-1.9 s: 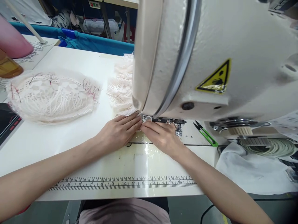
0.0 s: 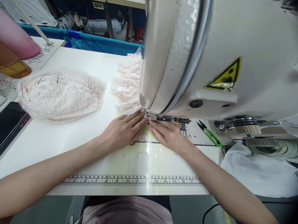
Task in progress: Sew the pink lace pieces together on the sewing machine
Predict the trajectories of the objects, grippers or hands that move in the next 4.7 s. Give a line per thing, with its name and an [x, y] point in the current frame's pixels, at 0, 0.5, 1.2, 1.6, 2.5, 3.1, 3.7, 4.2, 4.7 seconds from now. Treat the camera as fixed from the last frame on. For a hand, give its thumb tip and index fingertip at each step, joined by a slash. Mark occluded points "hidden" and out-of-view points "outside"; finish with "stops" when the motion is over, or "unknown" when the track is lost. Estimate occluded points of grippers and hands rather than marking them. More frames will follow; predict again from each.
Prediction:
pink lace piece: [128, 97] [128, 97] [126, 94] [124, 85] [120, 68] stops
pink lace piece: [61, 96] [61, 96] [61, 96] [61, 96] [135, 151] [139, 141] [136, 137] [138, 136] [136, 134]
left hand: [142, 129]/[147, 121] [142, 126]/[145, 119] [143, 125]/[144, 115] unknown
right hand: [152, 129]/[150, 123] [149, 131]/[148, 121] [152, 128]/[151, 121] [157, 128]/[153, 122] [157, 127]/[150, 120] [157, 129]/[149, 128] [158, 128]/[149, 127] [158, 127]/[150, 125] [160, 130]/[147, 129]

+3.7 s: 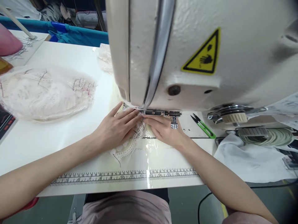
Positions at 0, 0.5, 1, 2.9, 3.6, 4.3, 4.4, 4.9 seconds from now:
pink lace piece: [129, 133] [131, 132] [128, 130] [130, 117] [129, 112] [127, 104] [127, 103] [126, 101]
left hand: [136, 127]/[143, 116] [135, 126]/[142, 116] [112, 156]/[122, 151] [130, 127]/[142, 117] [126, 123]/[139, 118] [129, 125]/[138, 116] [129, 125]/[138, 117] [132, 128]/[137, 117]

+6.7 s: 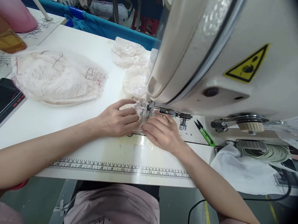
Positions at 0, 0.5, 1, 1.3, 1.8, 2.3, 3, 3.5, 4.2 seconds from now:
pink lace piece: [138, 96] [136, 96] [135, 96] [134, 95] [133, 94] [133, 94] [133, 91] [132, 89] [131, 88]
left hand: [138, 124]/[134, 125] [140, 128]/[132, 128] [137, 127]/[147, 115] [137, 126]/[147, 116] [137, 126]/[148, 115] [134, 125]/[149, 117] [139, 125]/[145, 122] [138, 121]/[141, 117] [138, 122]/[146, 114]
right hand: [145, 127]/[144, 128] [144, 129]/[143, 133] [144, 130]/[141, 133] [145, 129]/[143, 132] [147, 129]/[144, 130] [152, 125]/[147, 126] [151, 126]/[146, 126] [148, 126]/[146, 123] [149, 125]/[147, 119]

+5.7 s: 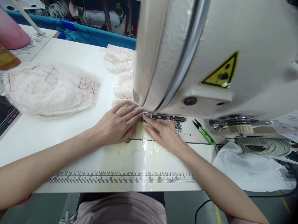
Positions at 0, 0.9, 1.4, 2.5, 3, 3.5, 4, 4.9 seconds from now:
pink lace piece: [52, 90] [52, 90] [52, 90] [43, 86] outside outside [125, 141] [129, 138]
left hand: [133, 126]/[142, 118] [133, 126]/[141, 115] [100, 99]/[99, 98] [8, 68]/[3, 72] outside unknown
right hand: [146, 129]/[142, 118] [148, 123]/[149, 123] [152, 127]/[147, 121] unknown

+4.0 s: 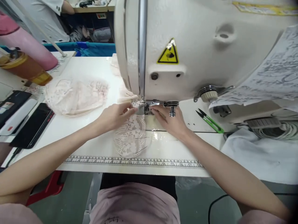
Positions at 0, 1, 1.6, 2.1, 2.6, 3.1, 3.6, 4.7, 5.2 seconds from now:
pink lace piece: [132, 132] [136, 130] [138, 128] [139, 127] [139, 126] [139, 126] [139, 125] [141, 118] [141, 117]
left hand: [138, 110]/[133, 115] [140, 114]/[140, 109] [146, 125]/[151, 115] [145, 124]/[149, 115] [145, 123]/[148, 113] [146, 122]/[148, 112] [146, 122]/[149, 112] [136, 128]/[136, 121] [140, 122]/[141, 126]

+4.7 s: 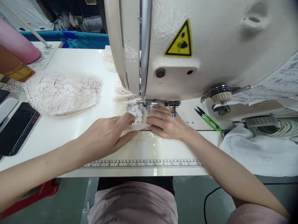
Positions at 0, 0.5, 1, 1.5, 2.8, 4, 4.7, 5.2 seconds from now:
pink lace piece: [138, 118] [138, 116] [138, 114] [137, 114] [134, 109] [131, 106] [130, 104] [129, 102]
left hand: [134, 130]/[133, 122] [138, 123]/[138, 127] [139, 127]/[143, 125] [140, 126]/[144, 123] [136, 121]/[142, 111] [139, 121]/[145, 116] [134, 117]/[142, 113] [135, 118]/[142, 112]
right hand: [151, 124]/[147, 125] [149, 125]/[144, 126] [150, 122]/[145, 124] [150, 121]/[146, 120] [149, 119]/[142, 119] [150, 115]/[145, 113] [147, 118]/[141, 118] [146, 119]/[141, 121]

